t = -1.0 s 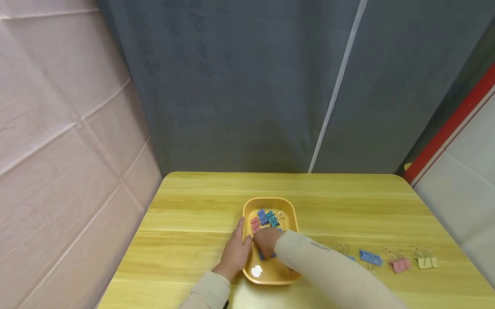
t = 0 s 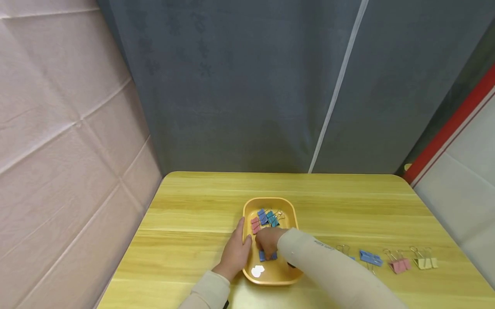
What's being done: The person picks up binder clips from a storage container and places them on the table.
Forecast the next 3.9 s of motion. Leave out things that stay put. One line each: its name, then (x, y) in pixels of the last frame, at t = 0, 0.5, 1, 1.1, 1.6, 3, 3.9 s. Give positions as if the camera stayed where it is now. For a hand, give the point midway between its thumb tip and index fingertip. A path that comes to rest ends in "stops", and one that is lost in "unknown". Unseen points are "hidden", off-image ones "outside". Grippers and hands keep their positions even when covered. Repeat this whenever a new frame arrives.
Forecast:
blue binder clip: (268, 256) (267, 249) (270, 237) (273, 237) (285, 236) (316, 262) (322, 284)
right hand: (266, 258) (266, 251) (272, 242) (276, 240) (288, 239) (319, 267) (326, 288)

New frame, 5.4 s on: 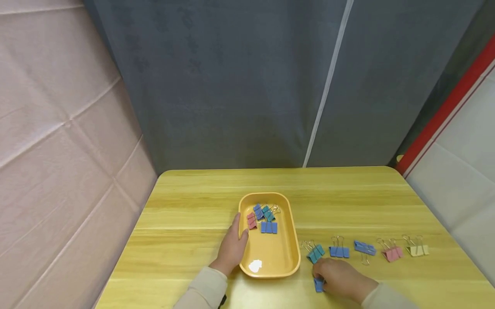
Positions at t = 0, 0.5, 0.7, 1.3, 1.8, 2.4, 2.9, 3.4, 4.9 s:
right hand: (326, 287) (326, 287) (325, 287) (323, 287) (320, 277) (305, 253) (292, 242) (279, 234) (266, 222)

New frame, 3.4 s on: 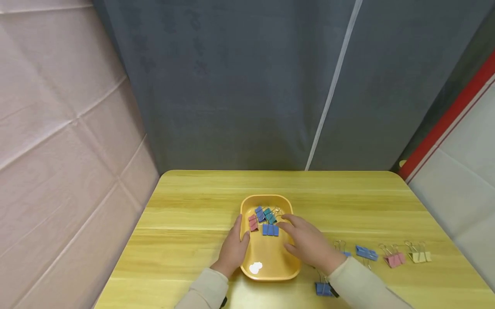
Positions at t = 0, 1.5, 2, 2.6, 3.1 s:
right hand: (281, 236) (267, 224) stops

